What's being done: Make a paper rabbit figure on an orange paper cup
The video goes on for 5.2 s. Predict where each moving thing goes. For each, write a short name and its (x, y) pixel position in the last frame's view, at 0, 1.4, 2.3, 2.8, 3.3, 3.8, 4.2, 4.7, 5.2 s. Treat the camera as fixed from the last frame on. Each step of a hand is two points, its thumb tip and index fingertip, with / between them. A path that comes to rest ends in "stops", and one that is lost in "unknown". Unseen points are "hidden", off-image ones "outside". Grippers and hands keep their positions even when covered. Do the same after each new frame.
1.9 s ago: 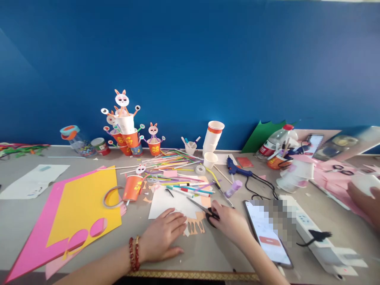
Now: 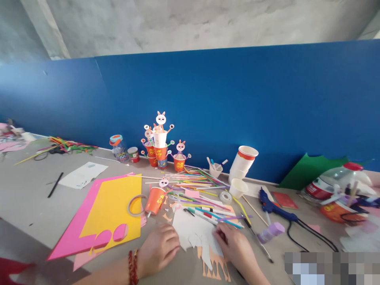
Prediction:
white tissue sheet with ink marks: (83, 175) (83, 175) (98, 173) (105, 172) (186, 236) (210, 261) (198, 260) (200, 266) (198, 237)
left hand: (178, 248)/(180, 251) (191, 238)/(196, 233) unknown
right hand: (218, 232)/(219, 238) (217, 229)/(217, 235) (217, 229)/(217, 235) (217, 229)/(217, 234) (211, 237)/(198, 223) (225, 259)/(216, 245) (221, 258)/(213, 249) (218, 249)/(214, 242) (219, 252)/(216, 245)

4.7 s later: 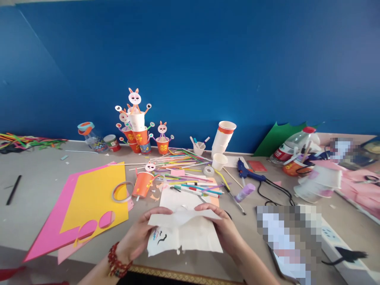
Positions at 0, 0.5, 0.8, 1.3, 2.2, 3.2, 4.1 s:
white tissue sheet with ink marks: (184, 230) (182, 207) (181, 202) (179, 204) (180, 229) (135, 205) (110, 174)
left hand: (166, 219)/(170, 211) (159, 216)/(163, 213) (164, 216)/(164, 229) (165, 212)/(165, 227) (157, 213)/(159, 216) (113, 212)/(112, 209) (99, 188)/(109, 181)
right hand: (201, 213)/(198, 209) (202, 216)/(200, 211) (197, 210)/(199, 214) (203, 208)/(205, 219) (210, 205)/(199, 211) (204, 210)/(203, 229) (200, 212)/(202, 229)

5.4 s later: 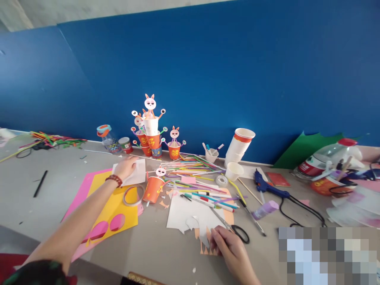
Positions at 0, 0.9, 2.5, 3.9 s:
white tissue sheet with ink marks: (132, 172) (132, 173) (99, 165) (131, 176)
left hand: (135, 163)/(139, 158) (137, 165)/(138, 165) (98, 181)/(102, 171) (210, 163)/(211, 151)
right hand: (212, 229)/(213, 248) (214, 231)/(218, 248) (215, 231)/(217, 245) (276, 167)/(276, 163)

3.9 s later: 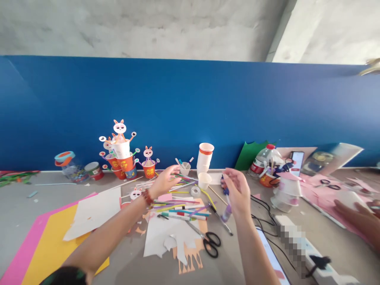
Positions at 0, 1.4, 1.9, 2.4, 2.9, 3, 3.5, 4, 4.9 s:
stack of white paper cups with orange band: (205, 158) (208, 150) (205, 146) (202, 138) (206, 141) (206, 141) (203, 143) (205, 144) (206, 154)
left hand: (181, 178)/(181, 166) (210, 154)/(206, 145) (210, 153)/(205, 143) (208, 144)/(201, 134) (211, 148)/(205, 139) (211, 148)/(205, 140) (207, 148)/(202, 142) (210, 150)/(204, 141) (209, 161)/(204, 151)
right hand: (226, 175)/(227, 171) (205, 160)/(209, 153) (204, 161)/(209, 155) (209, 159)/(210, 156) (204, 158)/(210, 147) (204, 157)/(210, 148) (202, 158)/(209, 153) (206, 158)/(211, 149) (204, 164)/(205, 161)

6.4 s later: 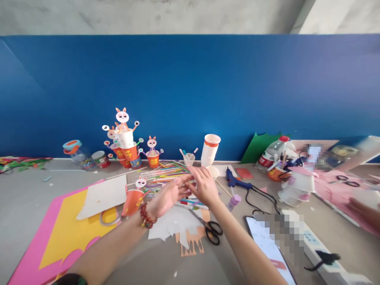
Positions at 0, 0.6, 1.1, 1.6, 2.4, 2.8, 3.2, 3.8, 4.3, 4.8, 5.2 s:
black-handled scissors: (205, 224) (205, 224) (205, 227) (197, 230) (176, 230) (178, 228) (178, 227) (178, 228) (179, 227) (180, 228) (181, 231)
small round white paper cutout: (173, 227) (172, 221) (172, 215) (174, 213) (173, 216) (176, 219) stops
left hand: (180, 178)/(194, 180) (176, 224)/(175, 222) (176, 217)/(173, 218) (174, 212)/(174, 211) (171, 211)/(166, 215) (175, 215)/(170, 217) (176, 216)/(170, 218) stops
right hand: (186, 184)/(185, 168) (191, 230)/(184, 224) (216, 236)/(216, 234) (202, 246)/(201, 245) (177, 244)/(179, 251) (177, 239)/(180, 247) (178, 239)/(180, 247) (179, 238)/(180, 247) (179, 238)/(180, 247) (179, 238)/(181, 248) (181, 240)/(184, 251)

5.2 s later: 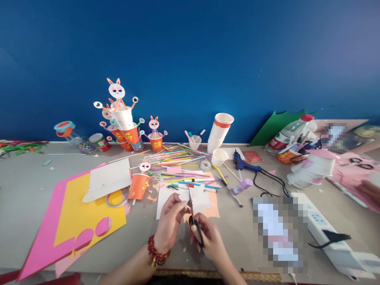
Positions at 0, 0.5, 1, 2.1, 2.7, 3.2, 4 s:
black-handled scissors: (193, 216) (194, 217) (195, 218) (197, 221) (199, 222) stops
right hand: (191, 223)/(194, 230) (192, 224)/(195, 232) (194, 226)/(198, 233) (195, 229)/(202, 235) (196, 231)/(205, 235) (198, 231)/(206, 236) (201, 233)/(209, 235)

